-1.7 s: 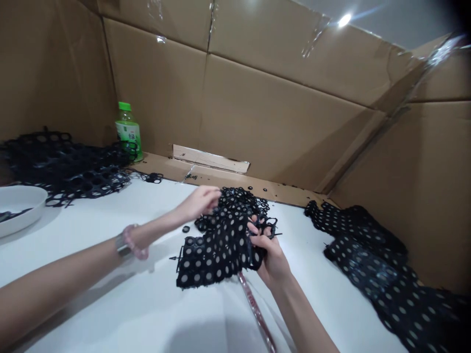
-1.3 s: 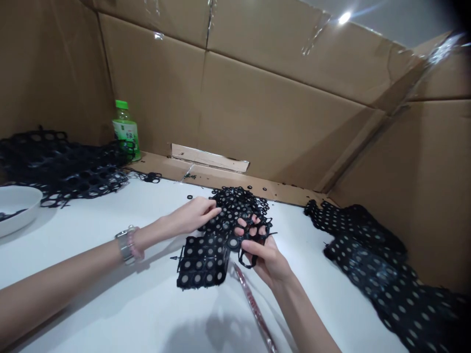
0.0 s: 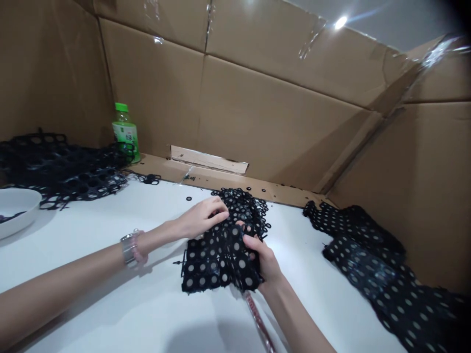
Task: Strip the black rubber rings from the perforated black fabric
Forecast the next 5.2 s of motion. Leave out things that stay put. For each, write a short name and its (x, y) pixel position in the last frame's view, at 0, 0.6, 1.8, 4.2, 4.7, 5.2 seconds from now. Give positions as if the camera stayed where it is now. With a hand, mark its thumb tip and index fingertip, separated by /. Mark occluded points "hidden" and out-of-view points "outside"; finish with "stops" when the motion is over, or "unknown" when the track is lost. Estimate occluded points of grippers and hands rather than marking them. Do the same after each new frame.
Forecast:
perforated black rubber sheet: (222, 257) (221, 261) (225, 262) (255, 162) (266, 155) (293, 159)
left hand: (228, 215)/(227, 220) (237, 231)/(223, 235) (238, 251)/(222, 243) (236, 161)/(228, 175) (257, 154)/(254, 176) (228, 184)/(221, 190)
right hand: (244, 235)/(240, 227) (241, 229)/(243, 233) (234, 242)/(236, 233) (263, 141)/(271, 144) (253, 146)/(263, 144) (303, 140)/(308, 136)

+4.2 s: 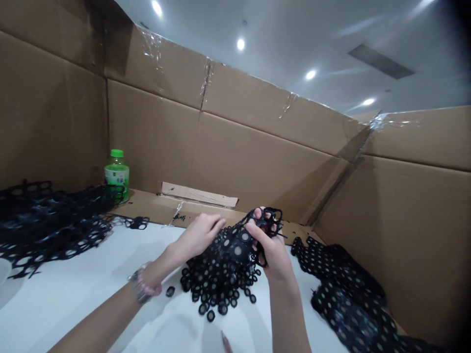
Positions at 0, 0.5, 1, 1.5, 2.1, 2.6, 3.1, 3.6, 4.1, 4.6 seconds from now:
perforated black rubber sheet: (241, 240) (250, 239) (273, 241) (232, 243) (256, 248) (285, 242) (273, 235) (259, 238) (286, 245) (256, 260)
left hand: (225, 223)/(218, 237) (243, 239)/(240, 257) (218, 241)/(210, 250) (212, 215)/(211, 223) (251, 254)/(237, 266) (233, 229)/(219, 243) (227, 227)/(218, 239) (246, 248)/(240, 262) (210, 204)/(202, 218) (226, 241)/(220, 247)
right hand: (248, 222)/(256, 219) (239, 231)/(248, 226) (280, 226)/(285, 218) (260, 238)/(267, 223) (254, 243)/(262, 230) (321, 241)/(327, 221) (276, 224)/(289, 225) (256, 228)/(269, 228) (305, 230)/(311, 224) (278, 236)/(284, 235)

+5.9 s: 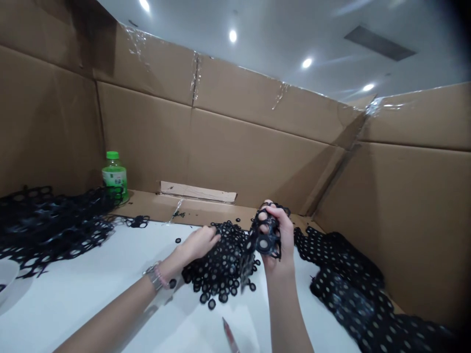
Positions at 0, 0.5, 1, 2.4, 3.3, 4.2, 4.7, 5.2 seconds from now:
perforated black rubber sheet: (263, 235) (248, 238) (254, 241) (226, 261) (222, 250) (221, 248) (237, 235) (224, 237)
left hand: (220, 234)/(214, 240) (243, 247)/(227, 255) (235, 245)/(230, 254) (218, 226)/(214, 238) (215, 219)/(211, 230) (210, 223)/(194, 233) (198, 200)/(194, 217) (211, 221)/(210, 228)
right hand: (266, 206)/(268, 206) (244, 215)/(253, 223) (266, 212)/(270, 213) (242, 230)/(240, 227) (221, 224)/(221, 227) (224, 220)/(232, 218) (236, 217)/(243, 212) (235, 220)/(247, 210)

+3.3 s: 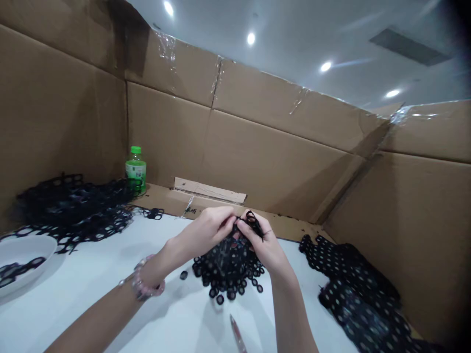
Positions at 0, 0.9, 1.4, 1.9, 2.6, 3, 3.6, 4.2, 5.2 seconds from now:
perforated black rubber sheet: (239, 247) (239, 245) (254, 234) (240, 235) (240, 235) (240, 232) (250, 235) (249, 230) (237, 245)
left hand: (233, 216)/(229, 227) (231, 220)/(214, 228) (218, 197)/(213, 213) (224, 219)/(222, 225) (237, 217)/(234, 228) (236, 216)/(233, 224) (232, 247)/(235, 247) (242, 231)/(234, 233) (232, 209)/(243, 223)
right hand: (239, 221)/(239, 225) (243, 218)/(249, 218) (254, 217)/(261, 213) (253, 220)/(264, 212) (239, 224)/(250, 214) (244, 218)/(255, 214) (271, 219)/(272, 211) (245, 222)/(258, 212) (255, 218)/(263, 212)

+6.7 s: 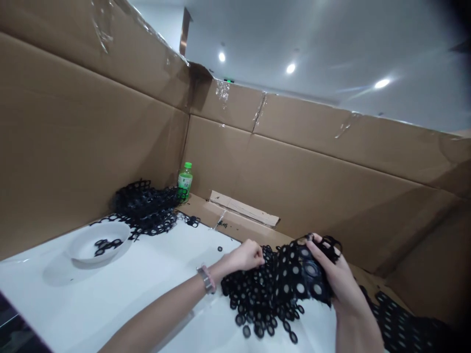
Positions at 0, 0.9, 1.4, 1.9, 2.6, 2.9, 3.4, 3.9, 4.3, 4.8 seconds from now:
perforated black rubber sheet: (303, 270) (318, 267) (314, 264) (310, 257) (305, 259) (318, 255) (327, 258) (327, 261) stops
left hand: (266, 259)/(262, 262) (277, 220)/(275, 236) (276, 240)/(271, 248) (299, 240)/(290, 254) (272, 239)/(269, 248) (308, 249)/(287, 253) (312, 259)/(299, 263) (304, 251)/(299, 265) (304, 250)/(302, 265) (302, 246)/(301, 260)
right hand: (306, 242)/(305, 236) (325, 240)/(332, 234) (314, 247)/(322, 235) (306, 248)/(321, 229) (333, 247)/(331, 236) (319, 245)/(333, 232) (326, 249)/(344, 244) (340, 253)/(341, 249) (324, 248)/(343, 241) (311, 257)/(340, 253)

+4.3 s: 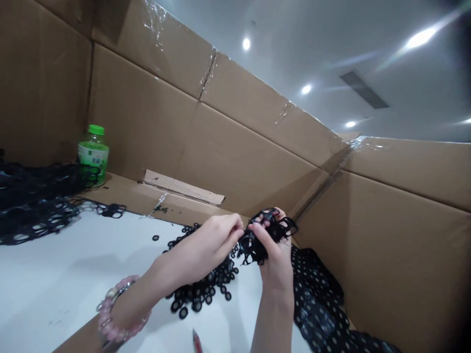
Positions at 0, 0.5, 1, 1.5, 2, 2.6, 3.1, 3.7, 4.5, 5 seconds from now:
perforated black rubber sheet: (261, 235) (258, 237) (297, 256) (256, 248) (237, 242) (237, 248) (249, 239) (246, 238) (241, 241) (249, 238)
left hand: (242, 230)/(239, 244) (240, 227)/(238, 239) (209, 205)/(205, 216) (202, 251)/(199, 253) (233, 216)/(230, 226) (232, 214)/(220, 233) (213, 230)/(204, 239) (224, 211)/(211, 224) (232, 216)/(219, 230) (229, 212)/(224, 228)
right hand: (259, 225)/(274, 215) (247, 235)/(271, 227) (295, 238)/(308, 231) (267, 229)/(269, 226) (244, 228)/(246, 220) (240, 226)/(243, 230) (254, 218)/(254, 216) (254, 221)/(258, 216) (250, 214)/(250, 215) (254, 225)/(256, 213)

